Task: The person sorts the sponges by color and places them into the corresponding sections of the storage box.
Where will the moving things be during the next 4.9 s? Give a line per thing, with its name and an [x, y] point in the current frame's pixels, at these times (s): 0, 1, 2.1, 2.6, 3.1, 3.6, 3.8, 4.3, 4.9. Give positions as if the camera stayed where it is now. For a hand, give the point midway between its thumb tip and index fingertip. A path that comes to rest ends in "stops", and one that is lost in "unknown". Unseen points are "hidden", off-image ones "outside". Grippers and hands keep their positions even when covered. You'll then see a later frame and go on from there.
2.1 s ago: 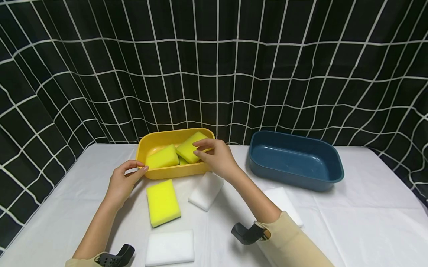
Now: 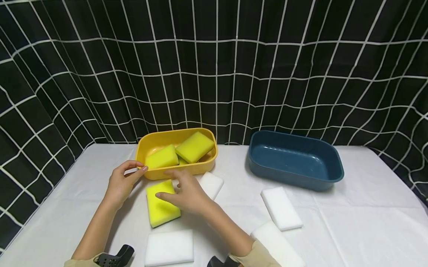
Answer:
yellow sponge with green scouring side: [163, 203] [158, 203] [160, 199] [160, 200] [163, 199] [167, 195] [169, 194] [175, 187] [182, 180]
right hand: [176, 179] [170, 196] [175, 194] [180, 197] [181, 195] [184, 191] [187, 189] [194, 181] [200, 176]

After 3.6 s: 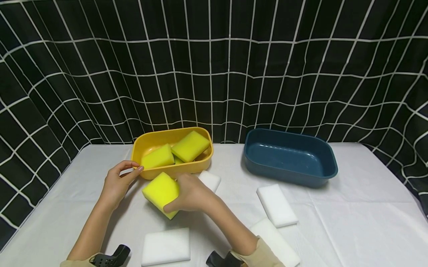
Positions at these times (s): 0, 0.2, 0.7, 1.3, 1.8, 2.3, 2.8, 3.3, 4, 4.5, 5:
yellow sponge with green scouring side: [163, 194] [165, 193] [171, 186] [177, 179] [179, 167] [177, 151] [175, 139] [171, 132] [172, 141] stops
right hand: [180, 190] [183, 188] [189, 180] [196, 175] [198, 162] [196, 149] [194, 138] [190, 134] [192, 139] [194, 138] [200, 137]

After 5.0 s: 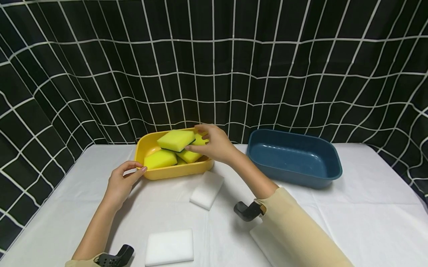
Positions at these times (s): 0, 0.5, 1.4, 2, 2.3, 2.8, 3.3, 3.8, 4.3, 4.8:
left hand: [160, 164] [161, 164] [161, 164] [161, 164] [161, 165] [161, 163] [159, 163] [162, 159] [183, 167] [195, 187]
right hand: [203, 137] [211, 139] [247, 144] [269, 148] [274, 149] [287, 148] [305, 145] [323, 144] [334, 146] [338, 152]

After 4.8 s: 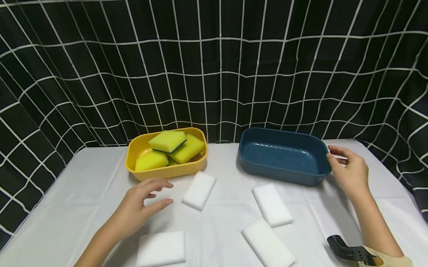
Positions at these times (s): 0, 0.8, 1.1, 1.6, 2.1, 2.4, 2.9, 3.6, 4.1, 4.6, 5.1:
white sponge: [161, 248] [161, 248] [161, 248] [166, 247] [166, 246] [166, 242] [172, 237] [191, 218] [204, 206] [217, 191] [230, 176]
left hand: [186, 188] [192, 225] [193, 231] [190, 237] [188, 236] [188, 231] [193, 225] [209, 209] [220, 197] [231, 182] [242, 169]

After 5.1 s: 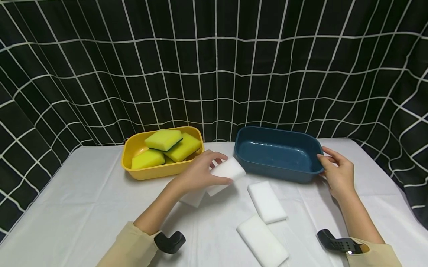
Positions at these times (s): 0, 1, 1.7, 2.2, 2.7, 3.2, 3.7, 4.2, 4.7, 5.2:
white sponge: [226, 174] [253, 150] [259, 143] [259, 142] [259, 148] [257, 153] stops
left hand: [238, 167] [260, 144] [266, 138] [266, 137] [267, 134] [266, 134] [266, 137] [264, 142] [265, 154] [267, 169]

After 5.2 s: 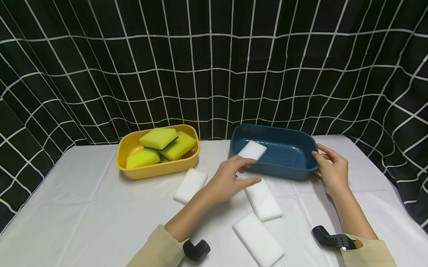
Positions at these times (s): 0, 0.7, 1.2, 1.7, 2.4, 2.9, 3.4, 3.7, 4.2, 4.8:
white sponge: [258, 240] [258, 240] [258, 240] [258, 240] [259, 240] [261, 237] [262, 223] [263, 212] [262, 199] [268, 180]
left hand: [263, 167] [266, 194] [263, 210] [256, 217] [254, 218] [254, 214] [254, 205] [254, 198] [255, 190] [261, 175]

